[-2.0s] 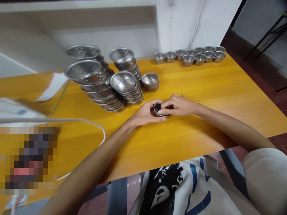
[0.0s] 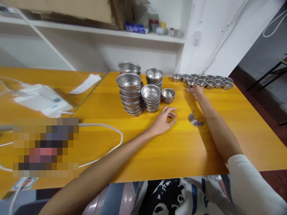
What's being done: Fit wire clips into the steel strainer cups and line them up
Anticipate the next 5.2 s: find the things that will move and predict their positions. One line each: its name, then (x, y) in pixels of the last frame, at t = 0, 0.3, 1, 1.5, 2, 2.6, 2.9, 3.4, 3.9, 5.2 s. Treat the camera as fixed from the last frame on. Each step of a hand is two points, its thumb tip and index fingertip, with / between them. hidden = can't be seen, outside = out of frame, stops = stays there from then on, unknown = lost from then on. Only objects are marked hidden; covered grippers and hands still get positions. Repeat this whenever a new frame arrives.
steel strainer cup: (168, 94) (168, 94) (177, 115) (177, 119) (179, 120) (180, 120) (180, 120) (180, 120) (180, 120) (176, 121)
wire clip: hidden hidden hidden hidden (186, 114) (180, 116) (180, 117) (180, 117) (180, 117) hidden
left hand: (175, 119)/(177, 111) (175, 119)/(177, 112) (181, 124)/(175, 102) (180, 128)/(178, 110) (181, 129)/(179, 110) (181, 129)/(179, 113) (181, 129)/(179, 113) (181, 129)/(179, 114) (181, 128)/(179, 115) (180, 132)/(179, 120)
right hand: (191, 85)/(192, 85) (175, 98)/(174, 95) (187, 120)/(183, 117) (197, 117)/(195, 117) (191, 112)/(190, 115) (184, 115)/(184, 120) (184, 115)/(184, 120) (185, 114)/(188, 119) (183, 114)/(184, 119) (177, 123)/(182, 125)

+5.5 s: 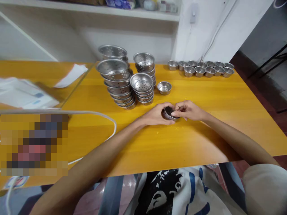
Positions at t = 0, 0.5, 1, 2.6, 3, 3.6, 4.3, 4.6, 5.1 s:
steel strainer cup: (171, 113) (171, 113) (173, 104) (179, 70) stops
steel strainer cup: (164, 88) (164, 88) (164, 88) (172, 104) (173, 106) (173, 108) (173, 107) (171, 107) (167, 108)
left hand: (175, 123)/(175, 112) (174, 123)/(175, 112) (177, 113)/(170, 90) (173, 112)/(172, 106) (173, 113)/(170, 109) (175, 115)/(169, 97) (175, 113)/(169, 100) (176, 114)/(174, 105) (174, 116)/(171, 108)
right hand: (172, 117)/(178, 116) (172, 116)/(177, 117) (175, 101)/(181, 99) (183, 102)/(179, 100) unknown

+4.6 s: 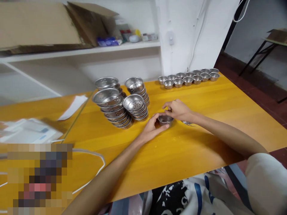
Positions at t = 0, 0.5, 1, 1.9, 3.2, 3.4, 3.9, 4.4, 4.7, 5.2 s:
steel strainer cup: (165, 119) (161, 121) (161, 122) (161, 121) (158, 85) stops
steel strainer cup: (134, 83) (134, 83) (134, 83) (134, 83) (134, 83) (134, 83) (135, 83) (166, 116) (166, 119) (167, 120)
left hand: (170, 125)/(167, 116) (169, 127)/(165, 119) (167, 129)/(165, 120) (167, 128)/(164, 118) (162, 122)/(162, 112) (162, 122)/(163, 113) (163, 122)/(164, 114) (170, 124)/(158, 105) (170, 126)/(165, 112) (171, 128)/(167, 112)
right hand: (165, 111)/(163, 112) (161, 124)/(166, 123) (161, 127)/(167, 124) (160, 125)/(166, 122) (158, 86)/(157, 85) (147, 77)/(148, 74) (139, 89)/(139, 86) (173, 117)/(171, 112) (188, 113)/(187, 113) (189, 110)/(187, 111)

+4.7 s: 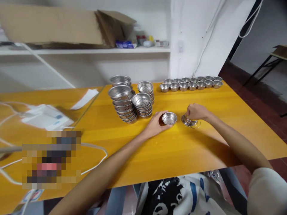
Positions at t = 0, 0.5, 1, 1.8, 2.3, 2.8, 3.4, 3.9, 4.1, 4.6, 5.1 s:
steel strainer cup: (169, 118) (170, 120) (169, 122) (169, 122) (169, 122) (170, 121) (170, 122) (167, 123) (165, 122) (164, 123) (167, 122)
wire clip: hidden hidden (177, 112) (170, 118) (171, 119) (171, 118) (171, 118) hidden hidden hidden hidden
left hand: (172, 126)/(169, 112) (173, 127)/(170, 113) (173, 130)/(171, 117) (174, 130)/(172, 117) (174, 130)/(172, 117) (174, 130)/(172, 117) (172, 131)/(171, 120) stops
right hand: (190, 116)/(189, 115) (191, 112)/(189, 114) (183, 112)/(181, 114) (175, 117)/(176, 121) (177, 117)/(177, 121) (176, 117)/(177, 121) (172, 114)/(169, 115) (165, 122)/(168, 122) (165, 124)/(171, 124) (166, 125)/(172, 125) (168, 119)/(170, 118)

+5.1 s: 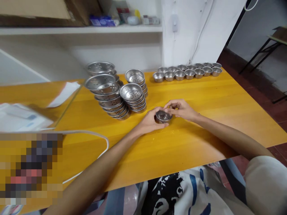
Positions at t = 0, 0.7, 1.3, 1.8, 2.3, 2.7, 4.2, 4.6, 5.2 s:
steel strainer cup: (163, 116) (204, 74) (215, 76) stops
steel strainer cup: (131, 93) (131, 93) (131, 93) (131, 93) (130, 92) (136, 92) (167, 111) (166, 113) (169, 120)
wire clip: hidden hidden hidden hidden hidden hidden hidden (182, 105) (173, 114)
left hand: (168, 124)/(167, 113) (166, 116)/(164, 103) (166, 115)/(166, 109) (161, 114)/(164, 110) (136, 99)/(138, 90) (143, 104)/(149, 94) (171, 121)/(166, 103) (170, 121)/(166, 104) (170, 128)/(170, 111)
right hand: (164, 112)/(166, 111) (204, 79)/(205, 81) (216, 79)/(216, 79) (220, 78)/(216, 81) unknown

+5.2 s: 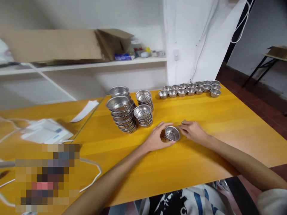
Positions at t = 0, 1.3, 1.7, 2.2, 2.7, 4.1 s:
wire clip: (176, 127) (174, 130) (174, 130) (174, 130) (170, 133) hidden
left hand: (173, 142)/(173, 125) (176, 145)/(173, 128) (177, 145)/(174, 129) (177, 145)/(174, 129) (176, 142)/(174, 132) (173, 143)/(171, 132)
right hand: (180, 128)/(178, 130) (179, 128)/(177, 130) (178, 127)/(177, 131) (179, 127)/(177, 129) (175, 132)/(172, 134) (168, 136)/(177, 134)

